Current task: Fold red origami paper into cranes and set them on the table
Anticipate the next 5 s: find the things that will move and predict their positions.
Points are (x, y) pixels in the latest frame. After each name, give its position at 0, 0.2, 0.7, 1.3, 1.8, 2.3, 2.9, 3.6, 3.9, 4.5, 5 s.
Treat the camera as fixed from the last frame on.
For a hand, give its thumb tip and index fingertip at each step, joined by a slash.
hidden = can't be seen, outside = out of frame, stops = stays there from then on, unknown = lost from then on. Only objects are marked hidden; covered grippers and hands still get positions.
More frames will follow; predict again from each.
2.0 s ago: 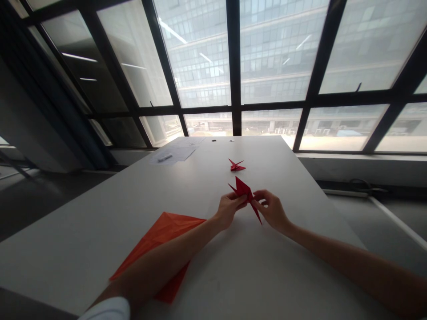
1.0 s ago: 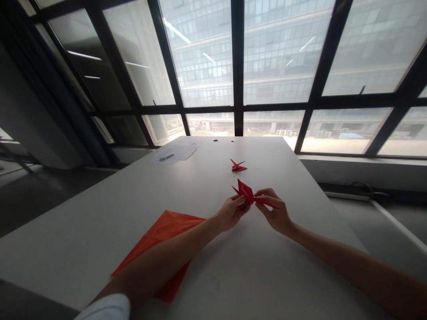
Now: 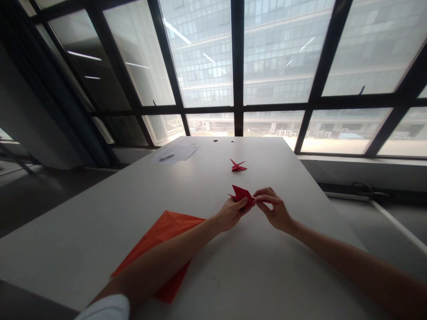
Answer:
red origami crane: (246, 197) (246, 198) (248, 201) (250, 202) (252, 203) (253, 201) (251, 199) (253, 202) stops
left hand: (249, 198)/(249, 198) (252, 200)/(253, 200) (257, 210)/(256, 208) (259, 213)/(257, 211) (259, 215)/(257, 213) (258, 209)/(257, 208) (257, 207)/(257, 206) (256, 204)/(256, 212) (255, 203)/(256, 210) (247, 194)/(245, 196) (247, 197)/(245, 189)
right hand: (257, 203)/(253, 203) (257, 200)/(254, 201) (254, 201)/(256, 202) (257, 197)/(255, 199) (259, 194)/(258, 198) (260, 193)/(261, 200) (253, 200)/(249, 200) (260, 194)/(261, 205) (255, 199)/(254, 206) (253, 202)/(251, 205) (252, 202)/(251, 209)

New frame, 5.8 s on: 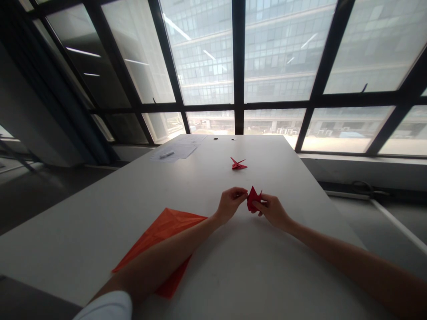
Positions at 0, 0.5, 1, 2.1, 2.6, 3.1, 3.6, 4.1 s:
left hand: (249, 195)/(246, 191) (249, 193)/(246, 185) (252, 199)/(251, 200) (248, 197)/(246, 186) (248, 198)/(251, 197) (252, 201)/(248, 188) (251, 201)/(249, 188) (254, 201)/(252, 202)

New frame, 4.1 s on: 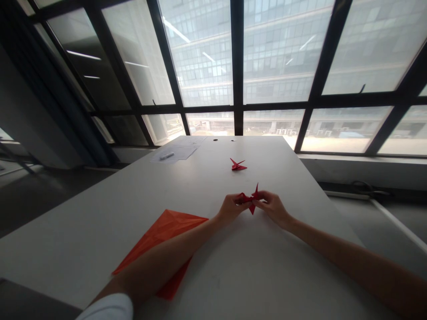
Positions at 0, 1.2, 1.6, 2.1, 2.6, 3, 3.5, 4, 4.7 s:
red origami crane: (252, 201) (251, 198) (251, 200) (251, 202) (250, 203) (256, 192) (260, 165) (258, 168) (258, 168)
left hand: (254, 202)/(252, 202) (254, 201)/(254, 203) (252, 198)/(252, 200) (251, 198)/(250, 201) (250, 196)/(249, 200) (239, 187)/(242, 187) (235, 188)/(238, 187) stops
right hand: (253, 201)/(254, 198) (255, 196)/(254, 197) (253, 200)/(252, 201) (254, 199)/(255, 202) (254, 198)/(254, 200) (260, 185)/(261, 187) (263, 159)/(265, 160) stops

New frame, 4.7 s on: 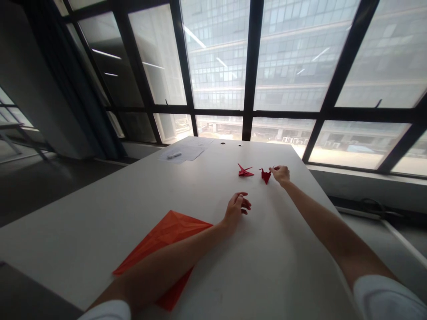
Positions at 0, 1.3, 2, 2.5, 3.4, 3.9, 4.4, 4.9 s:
left hand: (244, 196)/(247, 195) (246, 179)/(242, 174) (235, 167)/(233, 167) (238, 174)/(235, 167) (240, 169)/(238, 172) (240, 169)/(239, 173) (239, 161)/(237, 162) (245, 165)/(241, 166)

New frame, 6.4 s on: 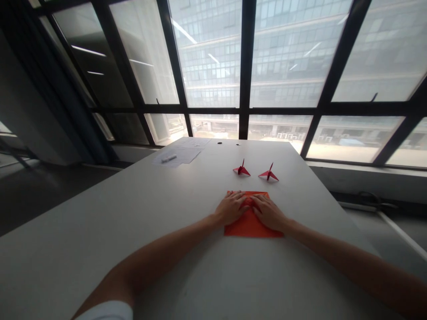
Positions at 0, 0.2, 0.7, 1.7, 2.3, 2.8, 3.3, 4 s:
left hand: (250, 208)/(250, 199) (249, 216)/(249, 197) (249, 215)/(248, 196) (250, 212)/(248, 214) (248, 212)/(253, 205) (245, 205)/(248, 205) (248, 206)/(251, 207) (245, 207)/(249, 210)
right hand: (255, 208)/(247, 199) (258, 207)/(253, 197) (262, 214)/(258, 196) (263, 211)/(264, 206) (262, 214)/(256, 205) (262, 209)/(257, 209) (263, 206)/(260, 207) (262, 212)/(257, 211)

